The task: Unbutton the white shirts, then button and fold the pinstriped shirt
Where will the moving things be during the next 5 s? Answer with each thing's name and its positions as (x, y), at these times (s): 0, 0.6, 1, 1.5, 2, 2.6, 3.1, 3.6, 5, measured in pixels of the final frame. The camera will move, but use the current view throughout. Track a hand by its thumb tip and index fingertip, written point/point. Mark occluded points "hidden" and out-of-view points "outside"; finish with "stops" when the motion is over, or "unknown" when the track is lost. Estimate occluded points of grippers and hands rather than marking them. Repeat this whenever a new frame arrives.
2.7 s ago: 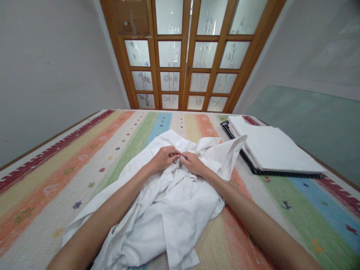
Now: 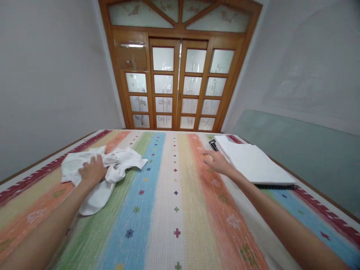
white shirt: (102, 171) (95, 167) (89, 165) (90, 168) stops
white shirt: (252, 161) (253, 161) (245, 154) (198, 185) (192, 197) (190, 203) (191, 183) (176, 197) (170, 226)
right hand: (204, 160)/(202, 156) (237, 161)/(236, 161) (243, 137)/(243, 138) (210, 151)/(209, 154) (165, 216)/(168, 198) (193, 173)/(192, 181) (196, 142)/(181, 134) (186, 161)/(187, 158) (194, 189)/(194, 195)

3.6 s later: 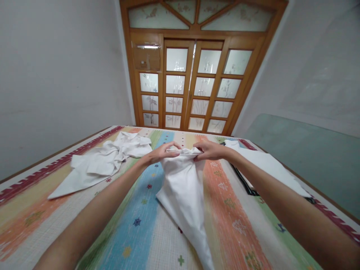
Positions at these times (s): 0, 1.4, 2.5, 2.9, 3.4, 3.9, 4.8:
white shirt: (184, 191) (178, 216) (176, 214) (174, 216) (173, 216) (173, 216) (177, 212)
left hand: (180, 157)/(179, 154) (162, 190)/(161, 191) (171, 179)/(172, 181) (171, 179)/(172, 182) (172, 181)/(173, 183) (173, 180)/(171, 183) (153, 182)/(148, 165)
right hand: (194, 160)/(196, 158) (201, 188)/(201, 194) (177, 180)/(178, 180) (173, 183)/(177, 182) (177, 185)/(178, 185) (186, 179)/(186, 181) (212, 186)/(214, 175)

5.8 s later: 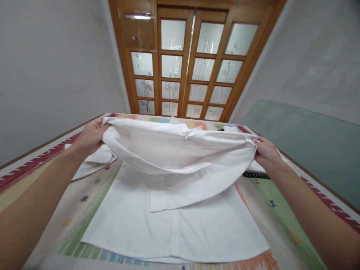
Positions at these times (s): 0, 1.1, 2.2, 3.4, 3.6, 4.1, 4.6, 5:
white shirt: (177, 184) (179, 189) stops
right hand: (248, 137)/(251, 139) (184, 154)/(182, 152) (183, 156)/(182, 158) (180, 153)/(180, 156) stops

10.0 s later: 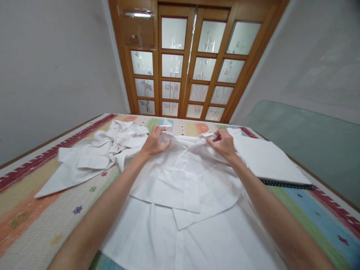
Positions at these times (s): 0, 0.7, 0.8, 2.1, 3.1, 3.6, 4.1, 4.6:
left hand: (169, 141)/(167, 132) (180, 179)/(178, 170) (178, 178)/(173, 176) (182, 155)/(182, 155) (182, 155)/(182, 156) (181, 153)/(182, 155) (181, 154)/(183, 155) (183, 154)/(186, 153)
right hand: (208, 138)/(214, 138) (190, 170)/(189, 168) (194, 169)/(195, 173) (185, 155)/(184, 155) (184, 155)/(184, 156) (184, 155)/(184, 157) (185, 156)/(186, 160) (186, 154)/(187, 158)

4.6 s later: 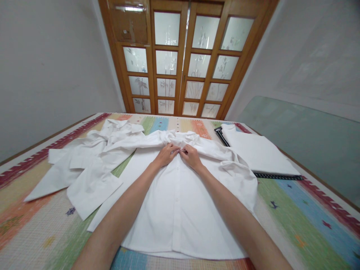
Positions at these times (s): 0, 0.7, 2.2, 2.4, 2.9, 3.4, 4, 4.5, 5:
left hand: (178, 151)/(182, 150) (171, 149)/(172, 148) (177, 169)/(178, 169) stops
right hand: (181, 151)/(183, 155) (189, 145)/(195, 151) (183, 165)/(183, 167) (183, 167)/(184, 168) (180, 169)/(182, 171) stops

